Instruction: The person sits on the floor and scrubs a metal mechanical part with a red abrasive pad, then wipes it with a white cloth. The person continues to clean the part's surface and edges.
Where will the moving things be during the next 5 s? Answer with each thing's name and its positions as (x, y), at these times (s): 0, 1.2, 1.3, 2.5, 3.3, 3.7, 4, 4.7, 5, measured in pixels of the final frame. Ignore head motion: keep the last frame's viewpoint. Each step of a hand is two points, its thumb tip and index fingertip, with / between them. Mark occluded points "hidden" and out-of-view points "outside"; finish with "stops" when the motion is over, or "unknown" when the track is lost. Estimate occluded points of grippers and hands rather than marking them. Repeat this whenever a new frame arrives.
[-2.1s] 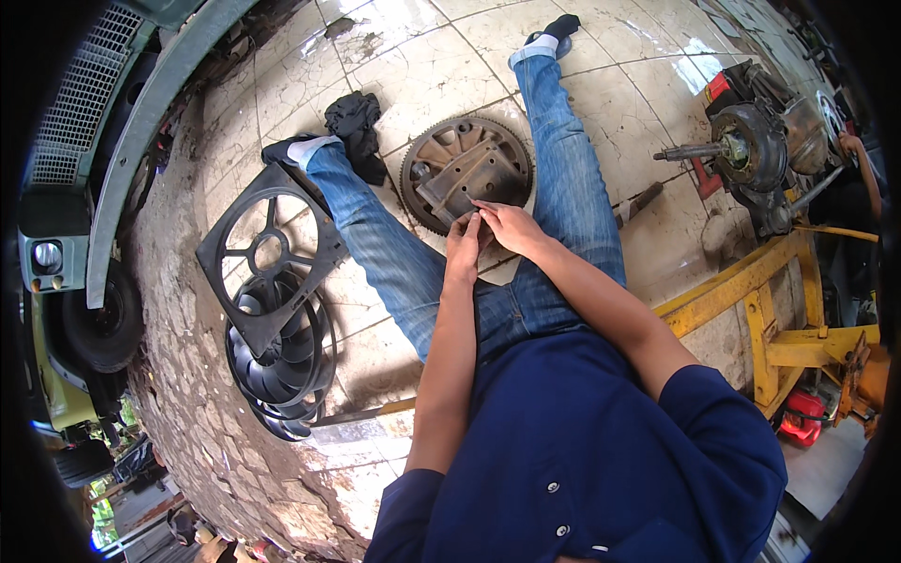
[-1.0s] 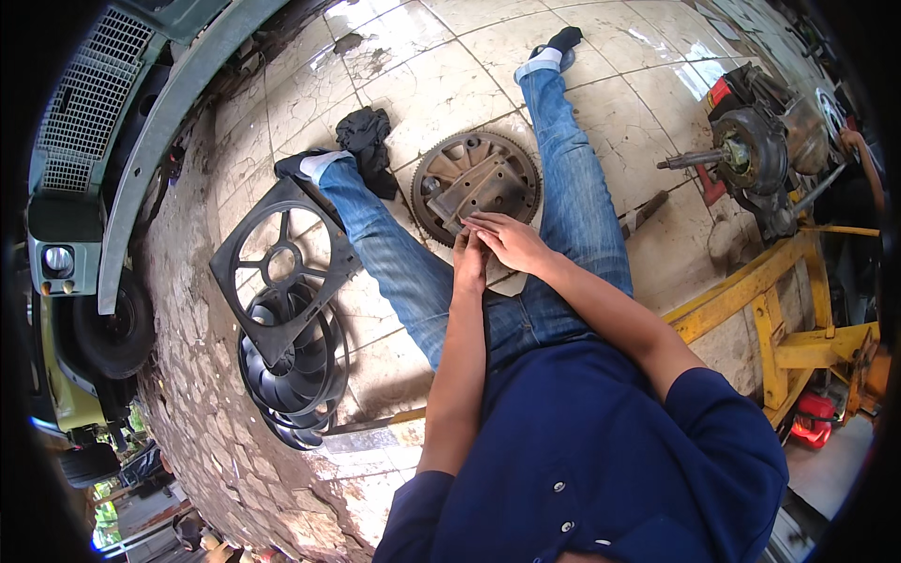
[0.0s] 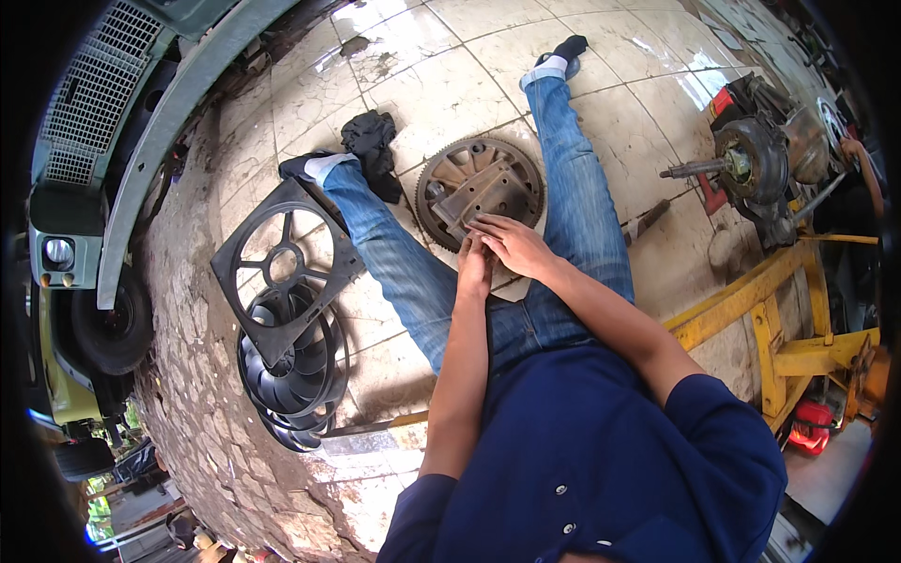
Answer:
red sandpaper with pale backing: (470, 224) (473, 231) (475, 226) (473, 226) (490, 216) stops
left hand: (475, 231)/(484, 225) (485, 238)/(492, 235) (486, 238)/(492, 236) (480, 232)/(486, 230) (491, 233)/(495, 232) (490, 235)/(484, 230) (487, 234)/(483, 232) (487, 235)/(478, 232) (494, 238)/(479, 232)
right hand: (487, 239)/(476, 223) (491, 240)/(476, 225) (492, 237)/(478, 223) (486, 235)/(474, 220) (495, 227)/(483, 214) (495, 231)/(490, 223) (494, 230)/(491, 226) stops

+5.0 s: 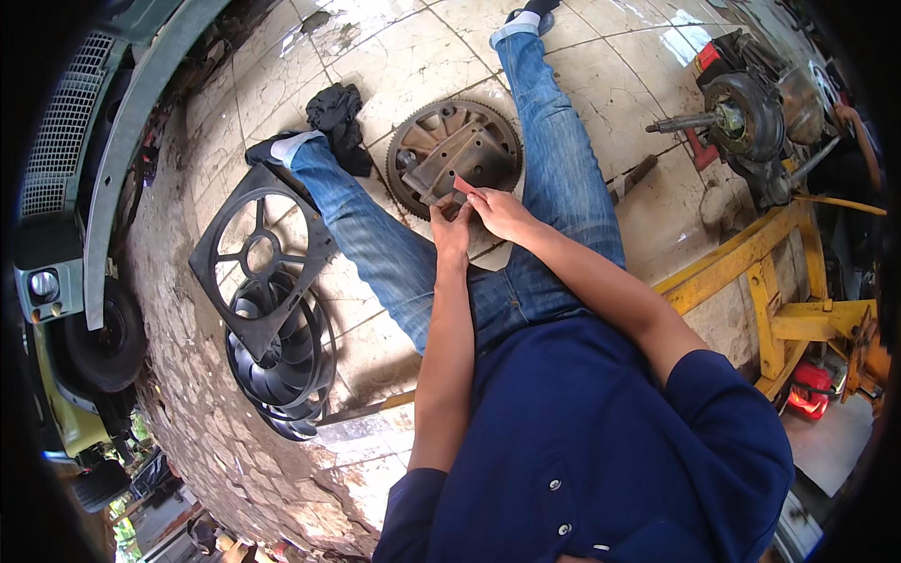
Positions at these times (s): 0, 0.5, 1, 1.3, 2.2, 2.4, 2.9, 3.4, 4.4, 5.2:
red sandpaper with pale backing: (463, 184) (468, 182) (465, 185) (464, 186) (467, 181) (467, 180) (457, 180) (464, 179) (456, 191) (439, 157)
short dark metal bolt: (452, 200) (453, 196) (452, 199) (448, 201) (454, 197) (455, 197) (445, 198) (454, 196) (449, 211) (422, 175)
left hand: (469, 201)/(453, 196) (471, 201)/(454, 194) (467, 201)/(455, 196) (463, 200)/(456, 196) (459, 196)/(459, 195) (457, 195)/(459, 196) (456, 196)/(455, 194) (459, 197)/(461, 195) (456, 204)/(457, 205) (439, 169)/(441, 167)
right hand: (471, 193)/(471, 192) (472, 192)/(476, 194) (473, 193)/(475, 193) (474, 194)/(474, 193) (474, 191)/(474, 191) (473, 193)/(473, 191) (469, 191)/(467, 187) (469, 192)/(471, 194) (460, 199)/(468, 201) (443, 164)/(459, 169)

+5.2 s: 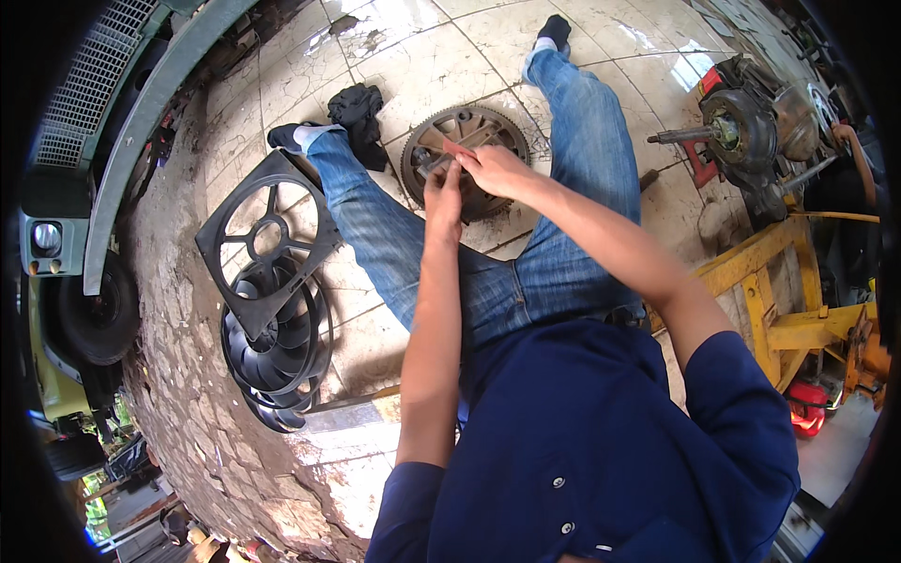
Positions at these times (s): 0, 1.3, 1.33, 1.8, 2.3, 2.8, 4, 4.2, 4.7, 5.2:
red sandpaper with pale backing: (456, 149) hidden hidden hidden hidden (430, 35) (459, 21) (491, 45) (496, 171) (489, 180)
short dark metal bolt: (438, 166) hidden hidden hidden hidden (410, 40) (430, 30) (465, 54) (482, 190) (479, 198)
left hand: (455, 161)/(456, 161) outside outside (428, 5)/(418, 14) (428, 34)/(421, 41) (412, 16)/(407, 27) (452, 27)/(431, 31) (488, 61)/(469, 60) (491, 182)/(487, 186) (489, 199)/(484, 194)
right hand: (459, 154)/(473, 163) outside outside outside/(445, 20) (432, 31)/(445, 48) (417, 10)/(430, 31) (451, 19)/(453, 31) (488, 52)/(480, 40) (501, 182)/(495, 176) (495, 188)/(486, 176)

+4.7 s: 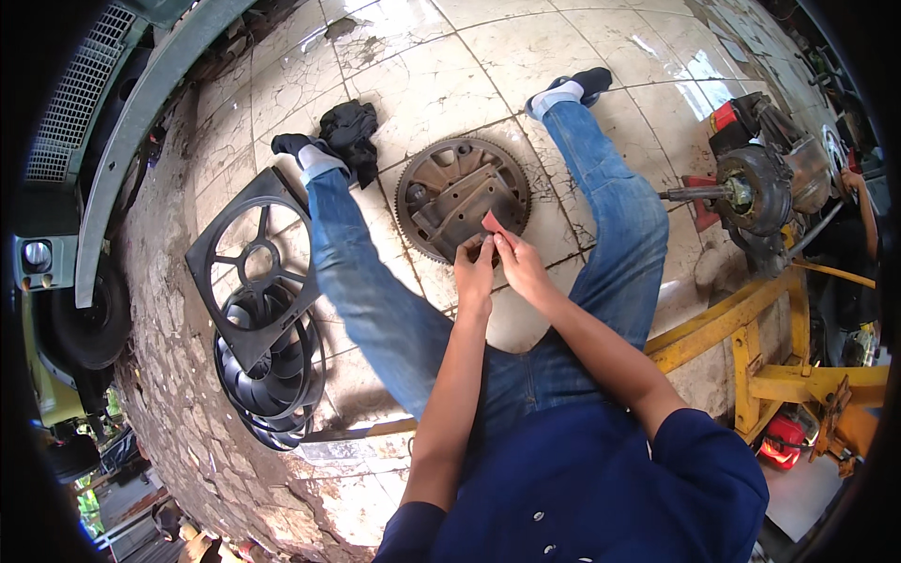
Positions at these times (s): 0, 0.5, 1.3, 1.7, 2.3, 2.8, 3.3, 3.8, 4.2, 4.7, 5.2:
red sandpaper with pale backing: (493, 224) (485, 231) (483, 234) (485, 230) (489, 227) (489, 226) (480, 232) (472, 229) (478, 228) (483, 226) (490, 234)
short dark metal bolt: (477, 242) (473, 245) (471, 248) (473, 247) (477, 244) (477, 244) (473, 249) (465, 246) (471, 250) (465, 241) (406, 206)
left hand: (487, 236)/(483, 236) (484, 247)/(479, 240) (484, 248)/(477, 244) (486, 252)/(479, 246) (485, 250)/(475, 243) (490, 250)/(480, 242) (483, 247)/(481, 247) (480, 246)/(476, 244) (488, 251)/(480, 247) (475, 243)/(467, 238) (410, 206)/(403, 194)

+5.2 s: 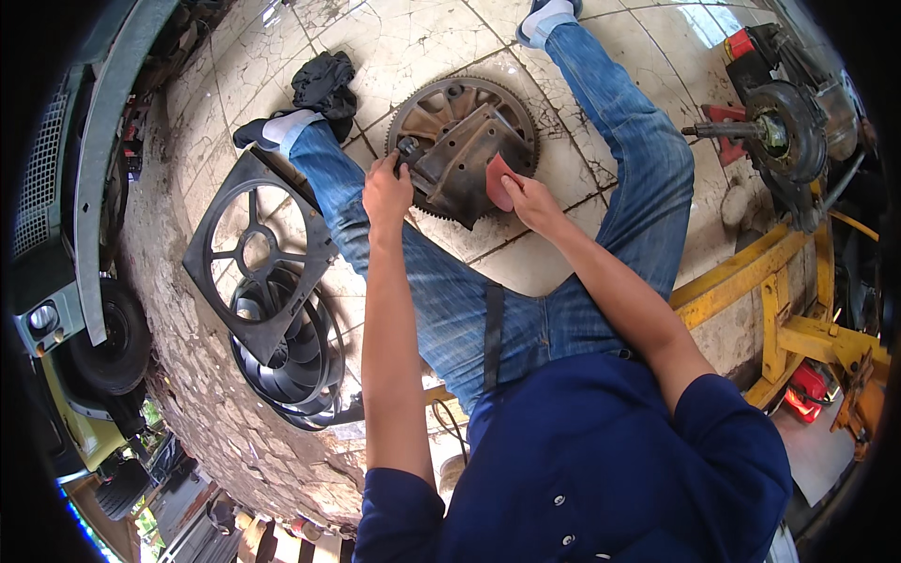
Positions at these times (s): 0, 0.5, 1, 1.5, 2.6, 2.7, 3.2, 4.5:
red sandpaper with pale backing: (498, 182) (498, 189) (496, 190) (494, 191) (499, 207) (497, 206) (498, 193) (496, 184)
short dark metal bolt: (400, 163) (407, 171) (420, 177) hidden hidden hidden (419, 184) hidden
short dark metal bolt: (455, 89) (455, 89) (455, 89) (455, 89) (439, 92) (405, 102) (396, 169) (412, 180)
left hand: (403, 163)/(394, 150) (406, 173)/(398, 160) (427, 185)/(409, 163) (439, 143)/(427, 124) (452, 102)/(439, 96) (416, 109)/(401, 106) (401, 177)/(390, 165) (430, 184)/(406, 175)
right hand: (505, 179)/(501, 176) (502, 188)/(500, 186) (500, 194)/(498, 195) (499, 194)/(497, 193) (502, 209)/(501, 206) (499, 207)/(498, 205) (501, 193)/(499, 191) (498, 188)/(495, 180)

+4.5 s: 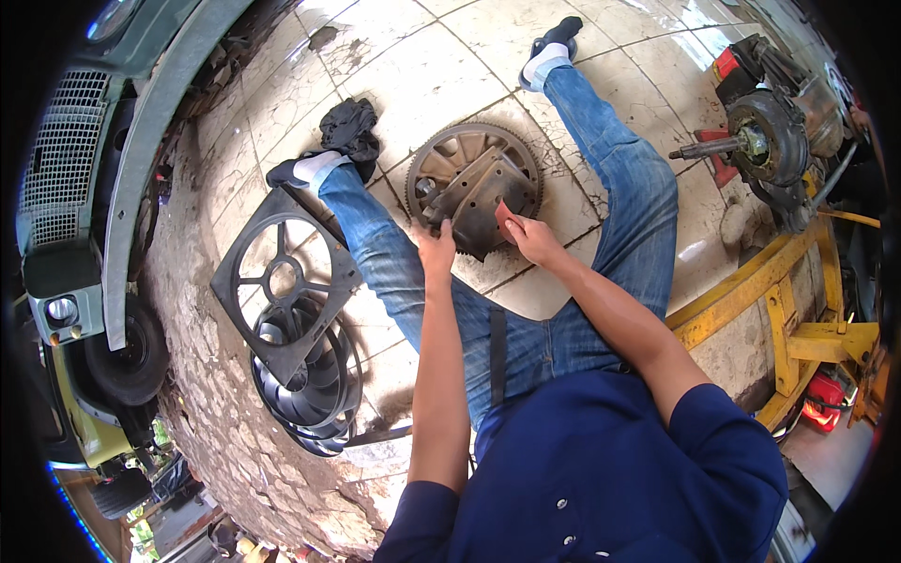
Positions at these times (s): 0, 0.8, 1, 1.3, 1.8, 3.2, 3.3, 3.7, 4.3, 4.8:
red sandpaper with pale backing: (505, 220) (508, 190) (495, 206) (515, 191) (509, 197) (510, 195) (504, 204) (506, 200) (516, 192) (530, 184)
left hand: (447, 221)/(425, 213) (478, 234)/(462, 221) (487, 238)/(466, 222) (483, 227)/(468, 227) (445, 217)/(469, 216) (455, 217)/(468, 224) (454, 216)/(467, 224) (456, 219)/(473, 224) stops
right hand: (508, 223)/(505, 217) (503, 207)/(497, 182) (495, 234)/(479, 212) (516, 221)/(502, 194) (514, 225)/(496, 200) (515, 224)/(498, 200) (507, 233)/(486, 211) (510, 233)/(489, 211) (518, 223)/(499, 198) (523, 216)/(508, 192)

